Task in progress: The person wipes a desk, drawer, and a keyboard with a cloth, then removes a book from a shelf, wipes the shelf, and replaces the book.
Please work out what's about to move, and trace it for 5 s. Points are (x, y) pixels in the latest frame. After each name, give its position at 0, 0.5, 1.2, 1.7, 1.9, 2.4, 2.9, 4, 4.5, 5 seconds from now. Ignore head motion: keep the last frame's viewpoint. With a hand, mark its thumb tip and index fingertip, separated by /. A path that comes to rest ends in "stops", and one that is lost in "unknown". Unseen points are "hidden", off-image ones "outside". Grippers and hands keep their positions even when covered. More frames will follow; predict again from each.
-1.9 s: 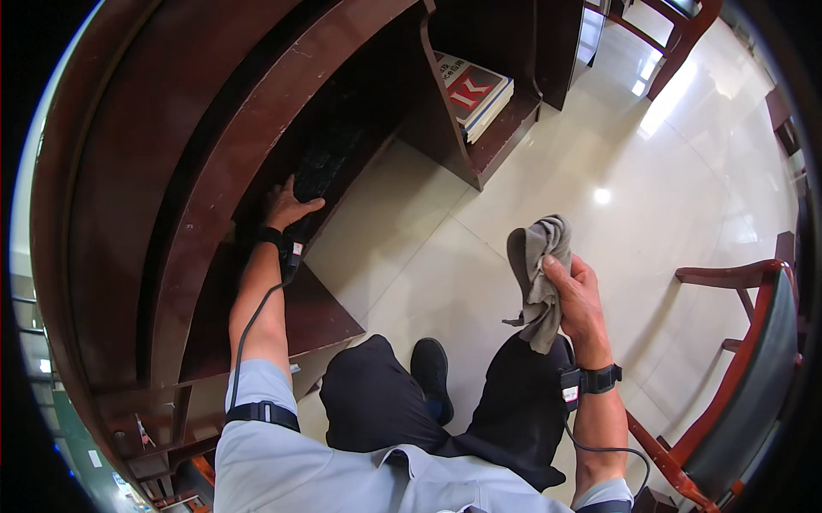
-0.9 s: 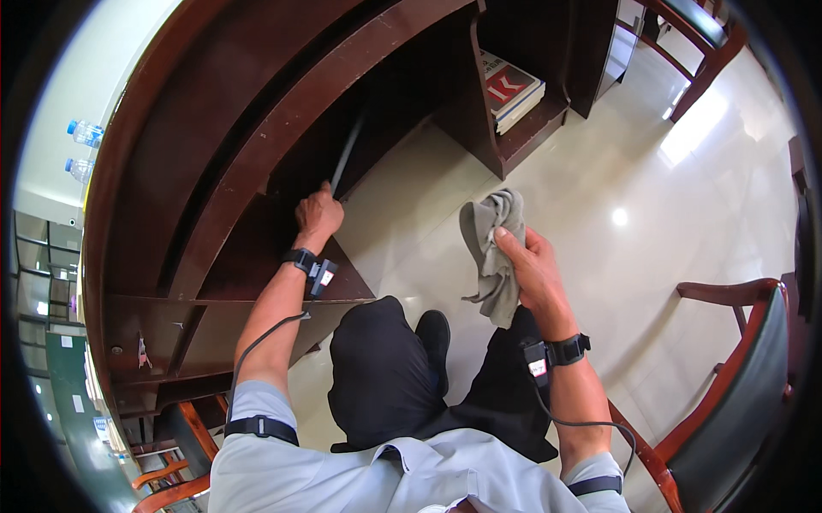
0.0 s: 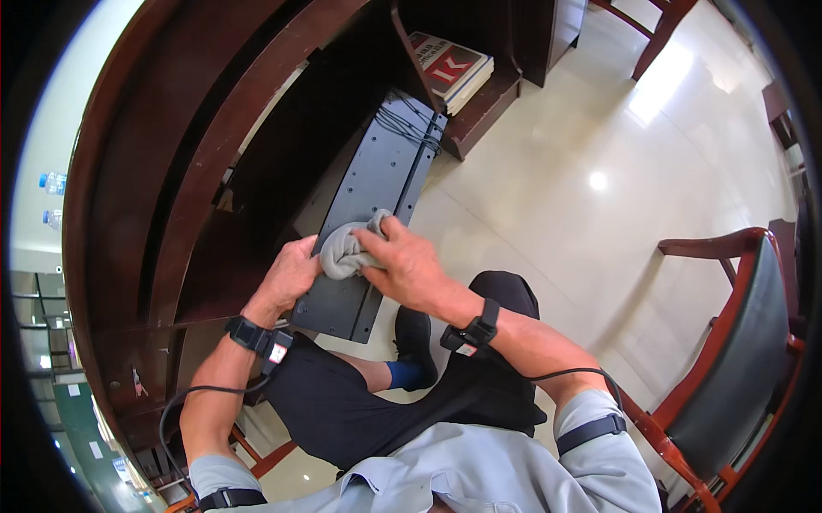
black keyboard: (376, 199) (396, 215) (431, 180) (449, 197) (453, 183) (512, 159) (543, 168) (498, 225) (483, 229) (468, 219)
gray cloth: (349, 249) (454, 155) (584, 188) (574, 163) (550, 214) (528, 208) (542, 240) (538, 290) (542, 228) (551, 94)
left hand: (336, 251)/(340, 251) (354, 258)/(353, 247) (342, 240)/(348, 216) (332, 263)/(341, 236) (334, 265)/(339, 243) (396, 235)/(404, 202) (456, 242)/(477, 207) (483, 137)/(489, 129) (435, 181)/(473, 198) (432, 174)/(463, 189)
right hand: (372, 262)/(362, 226) (453, 169)/(464, 154) (590, 176)/(588, 170) (565, 142)/(572, 127) (536, 184)/(532, 169) (536, 208)/(526, 187) (577, 182)/(559, 169) (537, 241)/(513, 215) (524, 222)/(506, 204) (544, 122)/(549, 99)

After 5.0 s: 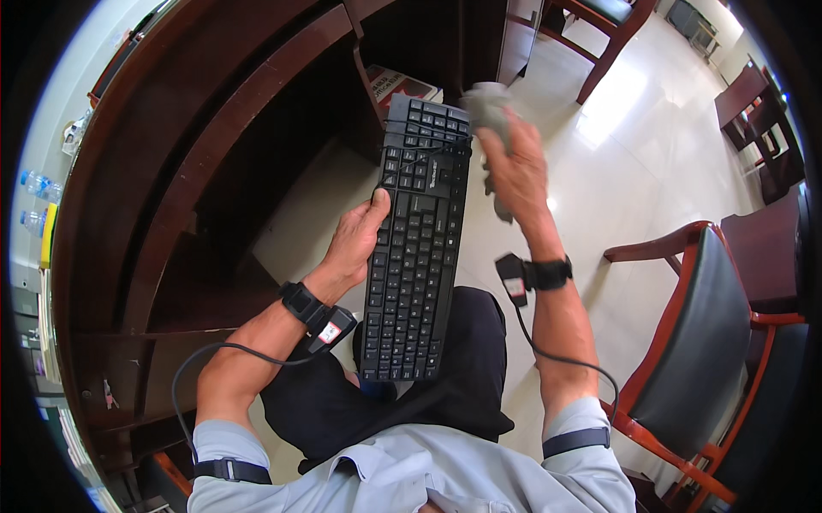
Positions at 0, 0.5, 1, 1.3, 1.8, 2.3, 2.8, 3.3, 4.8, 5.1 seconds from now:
black keyboard: (416, 231) (391, 204) (402, 225) (415, 218) (397, 224) (433, 211) (663, 396) (697, 408) hidden hidden
gray cloth: (488, 118) (386, 308) (395, 128) (480, 87) (435, 269) (523, 367) outside outside (216, 354) (217, 312)
left hand: (384, 191)/(411, 205) (354, 157)/(380, 165) (386, 186)/(391, 204) (391, 187)/(399, 206) (368, 173)/(388, 190) (378, 138)/(416, 144) (691, 280)/(698, 308) (726, 361)/(705, 337) (197, 337)/(195, 307) (232, 334)/(205, 286)
right hand: (482, 141)/(487, 122) (413, 329)/(388, 306) (418, 158)/(411, 124) (488, 101)/(492, 78) (442, 291)/(446, 263) (515, 386)/(548, 365) outside outside (197, 335)/(203, 311) (209, 294)/(214, 284)

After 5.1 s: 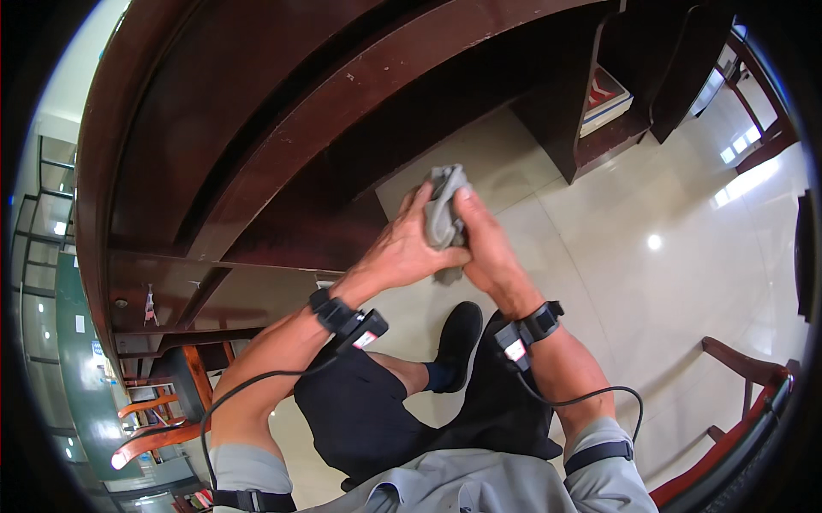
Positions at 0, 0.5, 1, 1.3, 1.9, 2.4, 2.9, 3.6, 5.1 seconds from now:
gray cloth: (446, 215) (351, 151) (331, 145) (419, 104) (469, 125) (352, 147) (465, 108) (456, 19) (367, 108)
left hand: (465, 251)/(438, 178) (366, 161)/(345, 150) (342, 144)/(325, 138) (430, 104)/(415, 91) (464, 141)/(462, 119) (360, 146)/(345, 136) (457, 113)/(454, 96) (454, 31)/(458, 22) (374, 103)/(363, 110)
right hand: (457, 192)/(443, 180) (566, 244)/(556, 227) (644, 326)/(638, 305) (605, 343)/(599, 326) (595, 335)/(580, 331) (598, 342)/(581, 337) (604, 343)/(585, 338) (619, 390)/(599, 379) (618, 379)/(610, 361)

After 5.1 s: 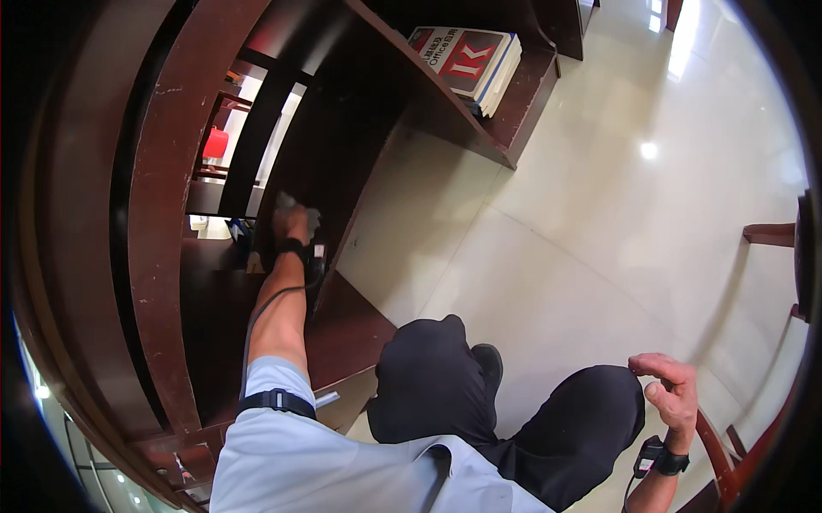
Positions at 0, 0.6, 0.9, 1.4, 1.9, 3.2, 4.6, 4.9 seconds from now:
gray cloth: (295, 212) (306, 123) (326, 41) (338, 69) (422, 104) (466, 142) (309, 353) (303, 379)
left hand: (298, 204)/(295, 214) (290, 37)/(279, 38) (357, 23)/(331, 25) (313, 47)/(300, 50) (407, 84)/(409, 86) (466, 128)/(465, 129) (324, 369)/(321, 332) (314, 413)/(304, 378)
right hand: (648, 389)/(639, 361) (648, 390)/(642, 366) (644, 388)/(638, 363) (649, 385)/(646, 363) (654, 392)/(652, 371) (654, 380)/(650, 356) (325, 413)/(309, 324) (301, 392)/(292, 355)

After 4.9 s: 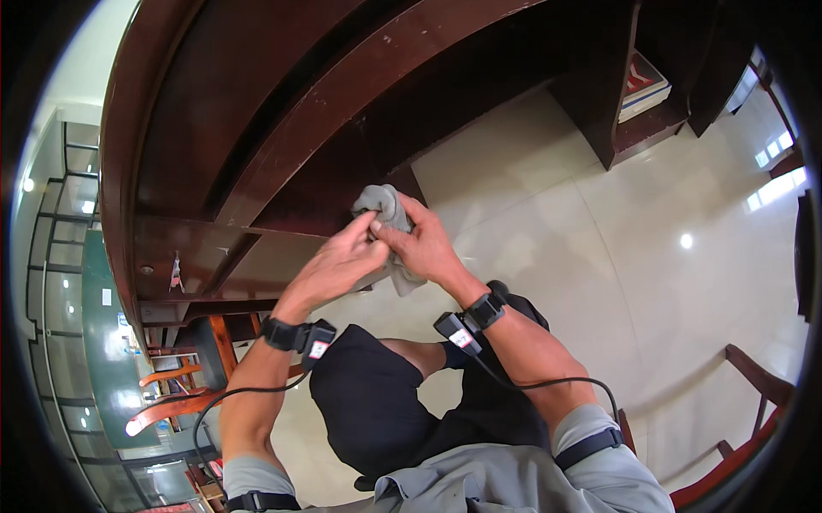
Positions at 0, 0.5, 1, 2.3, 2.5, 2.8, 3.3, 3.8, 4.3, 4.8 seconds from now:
gray cloth: (385, 218) (313, 200) (407, 217) (408, 222) (424, 231) (377, 215) (477, 207) (618, 231) (674, 511) hidden
left hand: (387, 252)/(382, 219) (264, 256)/(268, 254) (261, 242)/(266, 253) (263, 242)/(268, 257) (266, 240)/(271, 257) (271, 236)/(274, 253) (397, 237)/(398, 227) (613, 197)/(608, 195) (737, 375)/(733, 366) unknown
right hand: (375, 229)/(381, 192) (292, 177)/(292, 144) (396, 221)/(404, 208) (404, 225)/(408, 212) (412, 230)/(419, 229) (378, 225)/(380, 208) (481, 194)/(472, 191) (632, 228)/(624, 220) outside unknown

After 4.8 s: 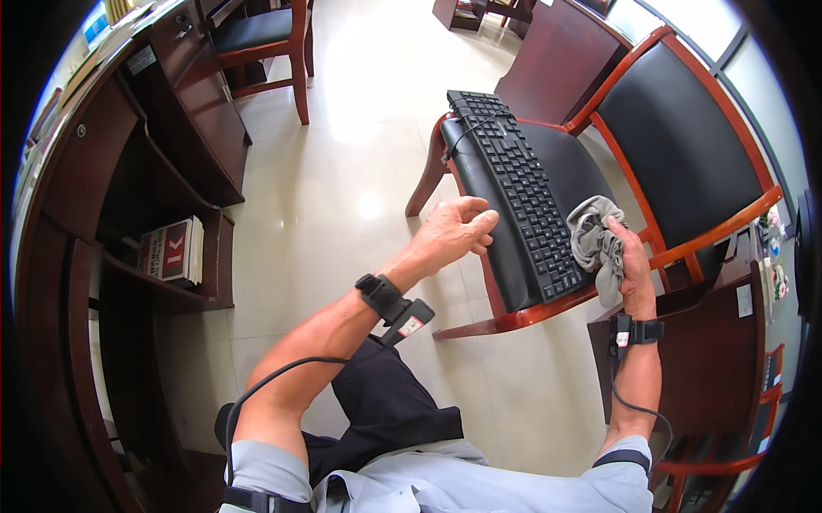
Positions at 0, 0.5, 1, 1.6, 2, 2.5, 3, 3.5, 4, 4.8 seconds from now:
black keyboard: (518, 183) (488, 189) (354, 250) (248, 374) (197, 409) (187, 415) (196, 423) (172, 414) (156, 397) (162, 400)
gray cloth: (596, 239) (547, 246) (519, 241) (319, 327) (276, 393) (247, 408) (236, 416) (231, 415) (257, 381) (258, 351)
left hand: (494, 215)/(487, 211) (472, 194)/(476, 207) (339, 275)/(349, 269) (248, 400)/(257, 393) (202, 435)/(211, 423) (192, 440)/(202, 430) (224, 479)/(234, 473) (207, 459)/(210, 459) (181, 458)/(179, 467) (256, 353)/(248, 342)
right hand: (611, 218)/(597, 220) (560, 230)/(546, 224) (531, 220)/(519, 218) (311, 329)/(313, 316) (247, 395)/(276, 387) (214, 418)/(220, 420) (204, 418)/(211, 419) (214, 414)/(223, 412) (242, 380)/(249, 382) (245, 317)/(245, 336)

